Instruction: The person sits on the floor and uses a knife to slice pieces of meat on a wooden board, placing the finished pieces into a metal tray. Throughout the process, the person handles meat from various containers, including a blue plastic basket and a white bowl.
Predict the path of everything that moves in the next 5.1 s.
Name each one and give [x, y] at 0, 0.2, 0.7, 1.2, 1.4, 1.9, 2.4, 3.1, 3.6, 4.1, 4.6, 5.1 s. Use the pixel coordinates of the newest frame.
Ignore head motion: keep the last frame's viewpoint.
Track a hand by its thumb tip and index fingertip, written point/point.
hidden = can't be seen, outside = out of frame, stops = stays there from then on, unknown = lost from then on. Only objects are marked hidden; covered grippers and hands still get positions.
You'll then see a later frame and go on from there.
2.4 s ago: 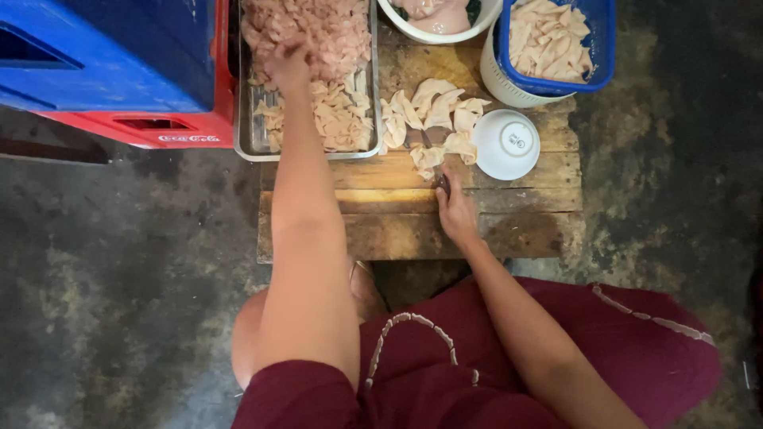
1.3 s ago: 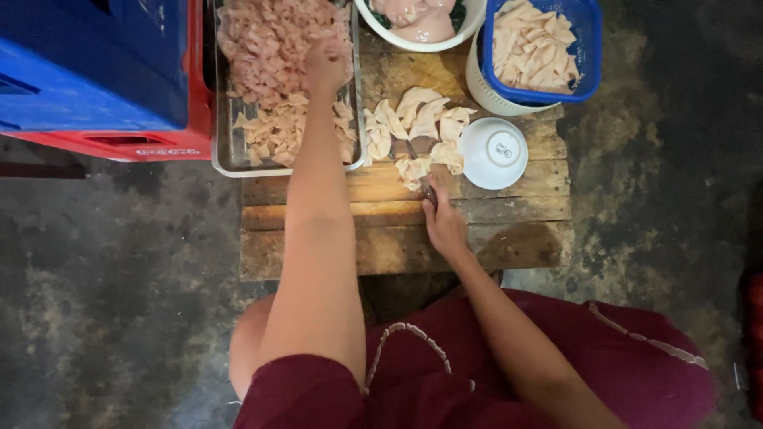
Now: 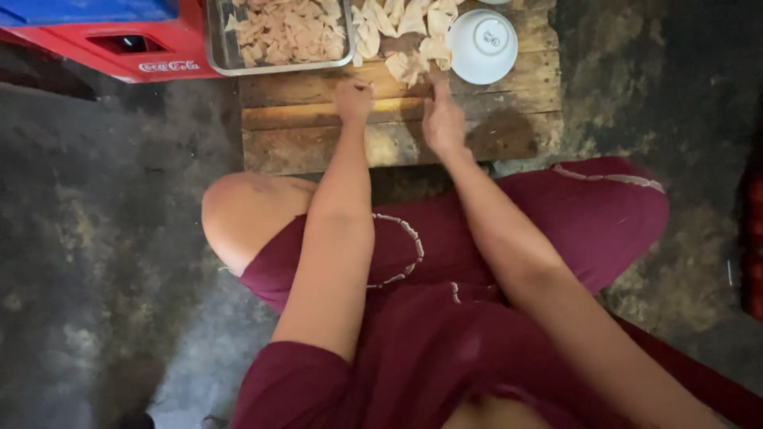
small knife with dark handle: [428, 76] [420, 81] [400, 113] [396, 117] [404, 131] [419, 130] [424, 103] [421, 83] [422, 80] [429, 80] [431, 76] [443, 67]
left hand: [368, 83]/[364, 83] [376, 89]/[377, 92] [382, 91]/[379, 93] [380, 97]/[381, 97] [369, 84]/[373, 81] [399, 55]/[395, 56] unknown
right hand: [428, 101]/[431, 75] [430, 96]/[433, 69] [415, 139]/[411, 116] [398, 141]/[404, 119] [414, 146]/[415, 133] [431, 140]/[424, 122] [438, 116]/[431, 96] [438, 101]/[432, 77] [437, 98]/[432, 76] [444, 98]/[440, 74] [446, 94]/[443, 69] [454, 86]/[453, 62]

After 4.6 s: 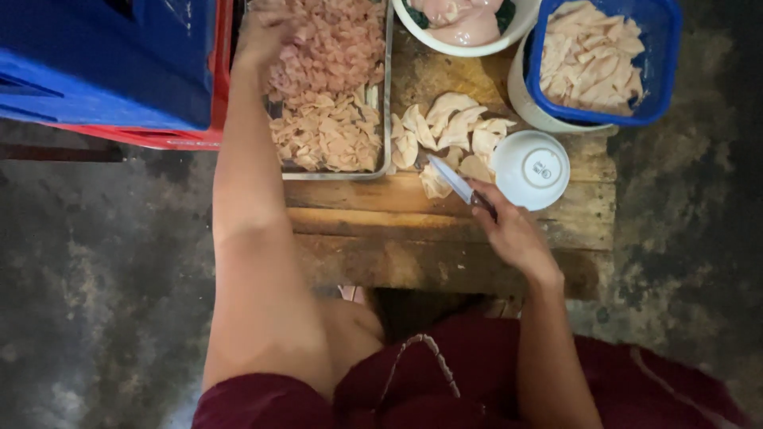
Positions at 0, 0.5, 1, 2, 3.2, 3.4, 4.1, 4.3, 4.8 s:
small knife with dark handle: [460, 187] [474, 175] [519, 162] [485, 192] [435, 187] [443, 187] [453, 205] [447, 197] [436, 206]
large pale chicken skin piece: [436, 180] [436, 180] [463, 161] [462, 179] [436, 204] [435, 201] [437, 207] [437, 209] [440, 223]
left hand: [296, 23]/[301, 22] [321, 53]/[318, 42] [466, 158]/[457, 131] [431, 172]/[430, 168] [417, 179]/[421, 173] [410, 180]/[414, 169] [412, 178]/[408, 174] [415, 176]/[412, 174] [410, 160]/[413, 155]
right hand: [475, 208]/[474, 181] [484, 196]/[485, 171] [544, 172]/[528, 153] [491, 216]/[494, 192] [456, 216]/[442, 185] [463, 223]/[455, 197] [474, 237]/[469, 212] [469, 233]/[465, 209] [459, 237]/[449, 211]

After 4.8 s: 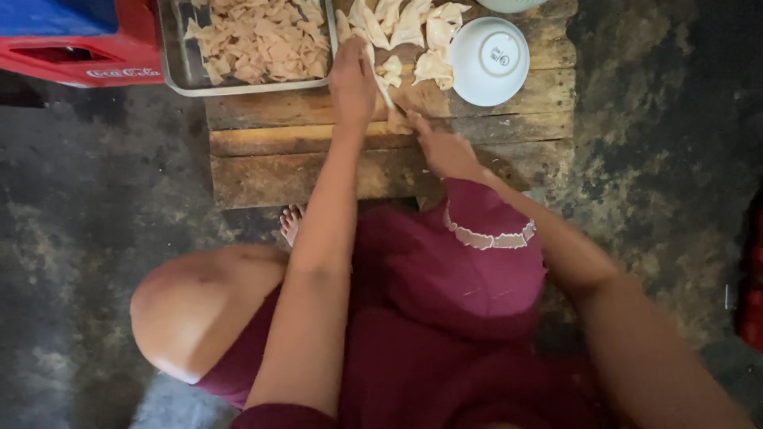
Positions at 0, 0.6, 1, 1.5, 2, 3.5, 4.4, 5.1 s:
small knife with dark handle: [398, 108] [413, 122] [445, 130] [429, 78] hidden [386, 105] [414, 103] [393, 103]
large pale chicken skin piece: [391, 102] [411, 127] [411, 127] [411, 127] [446, 106] [394, 99] [402, 94] [387, 88]
left hand: [363, 55]/[365, 48] [360, 12]/[360, 5] [395, 78]/[395, 64] [325, 51]/[330, 27] [417, 92]/[415, 90] [364, 95]/[364, 95] [376, 94]/[374, 90] [371, 94]/[367, 93]
right hand: [425, 140]/[413, 112] [430, 152]/[429, 126] [456, 152]/[450, 127] [450, 110]/[443, 81] [464, 81]/[463, 51] [421, 141]/[400, 108] [443, 138]/[424, 110] [424, 138]/[408, 106]

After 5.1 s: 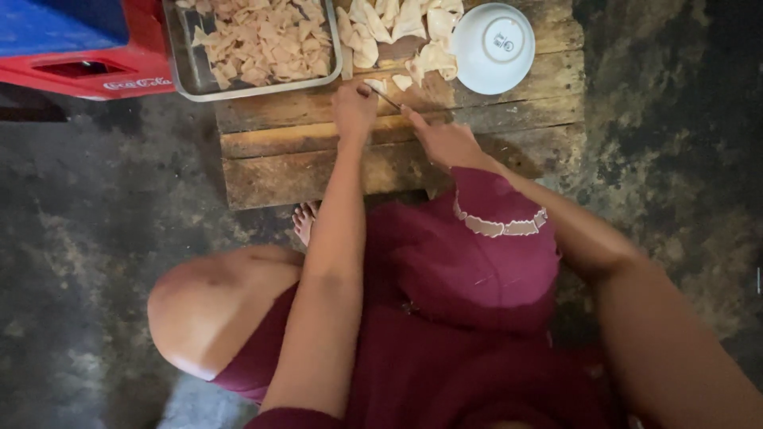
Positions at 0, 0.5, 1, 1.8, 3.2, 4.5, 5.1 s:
small knife with dark handle: [391, 101] [420, 110] [476, 114] [450, 78] [451, 87] [403, 93] [399, 95]
pale chicken skin strip: hidden hidden hidden [438, 79] [415, 82] [391, 89] [393, 94]
left hand: [371, 92]/[367, 92] [378, 86]/[377, 74] [415, 71]/[413, 63] [367, 81]/[364, 50] [401, 86]/[402, 77] [380, 83]/[379, 82] [379, 86]/[376, 85]
right hand: [424, 134]/[406, 103] [436, 139]/[433, 114] [482, 145]/[488, 116] [457, 101]/[457, 75] [460, 117]/[466, 90] [428, 124]/[421, 107] [417, 125]/[413, 103]

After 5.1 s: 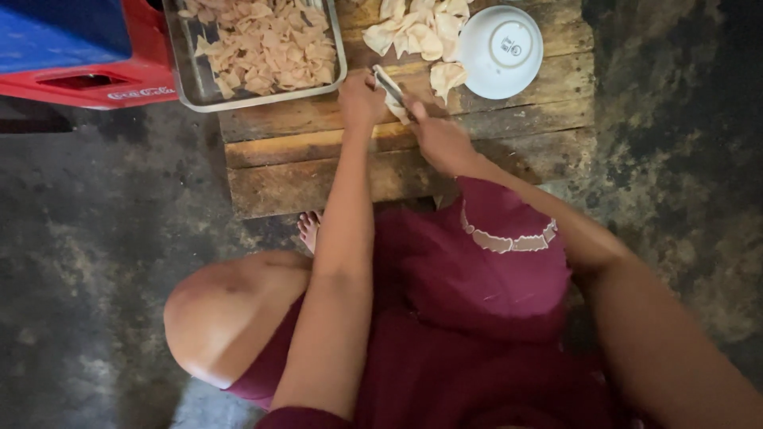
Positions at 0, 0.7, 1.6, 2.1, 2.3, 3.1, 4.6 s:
small knife with dark handle: [397, 95] [420, 120] [394, 87] [406, 104] [400, 96] [392, 100] [460, 98]
pale chicken skin strip: [391, 94] [393, 78] [389, 98] [390, 93] [389, 94] [382, 96] [427, 76]
left hand: [377, 86]/[373, 85] [380, 68]/[374, 67] [380, 98]/[380, 92] [381, 93]/[377, 86] [379, 96]/[376, 89] [373, 93]/[368, 90] [427, 83]/[420, 66]
right hand: [416, 125]/[411, 102] [441, 151]/[440, 126] [419, 123]/[414, 99] [440, 141]/[421, 106] [434, 134]/[410, 99] [430, 127]/[410, 101] [468, 131]/[475, 102]

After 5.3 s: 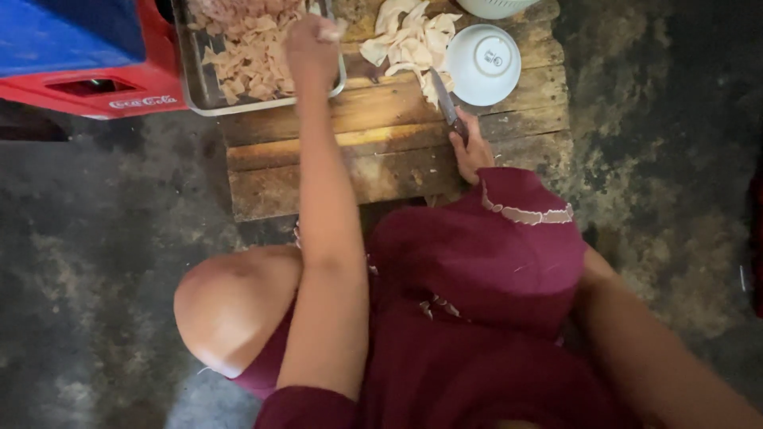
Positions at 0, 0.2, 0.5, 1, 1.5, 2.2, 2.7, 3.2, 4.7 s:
small knife with dark handle: [448, 107] [444, 106] [447, 105] [392, 109] [387, 115] [380, 117] [428, 104] [414, 119] [404, 103]
pale chicken skin strip: hidden hidden [410, 87] [382, 99] [377, 104] [388, 92] [401, 83] [318, 49] hidden
folded pale chicken skin piece: [434, 86] [434, 86] [434, 86] [434, 86] [434, 86] [434, 86] [434, 86] [393, 103] [390, 103]
left hand: [337, 40]/[335, 26] [357, 52]/[359, 39] [402, 92]/[400, 87] [371, 107]/[372, 98] [366, 106]/[364, 103] [364, 105]/[361, 106] [404, 91]/[401, 78] [322, 57]/[321, 39] [367, 93]/[360, 86]
right hand: [452, 133]/[461, 108] [452, 134]/[460, 108] [453, 133]/[460, 107] [428, 143]/[409, 114] [413, 145]/[399, 118] [407, 146]/[396, 121] [438, 135]/[441, 110] [432, 146]/[431, 121] [423, 130]/[418, 109]

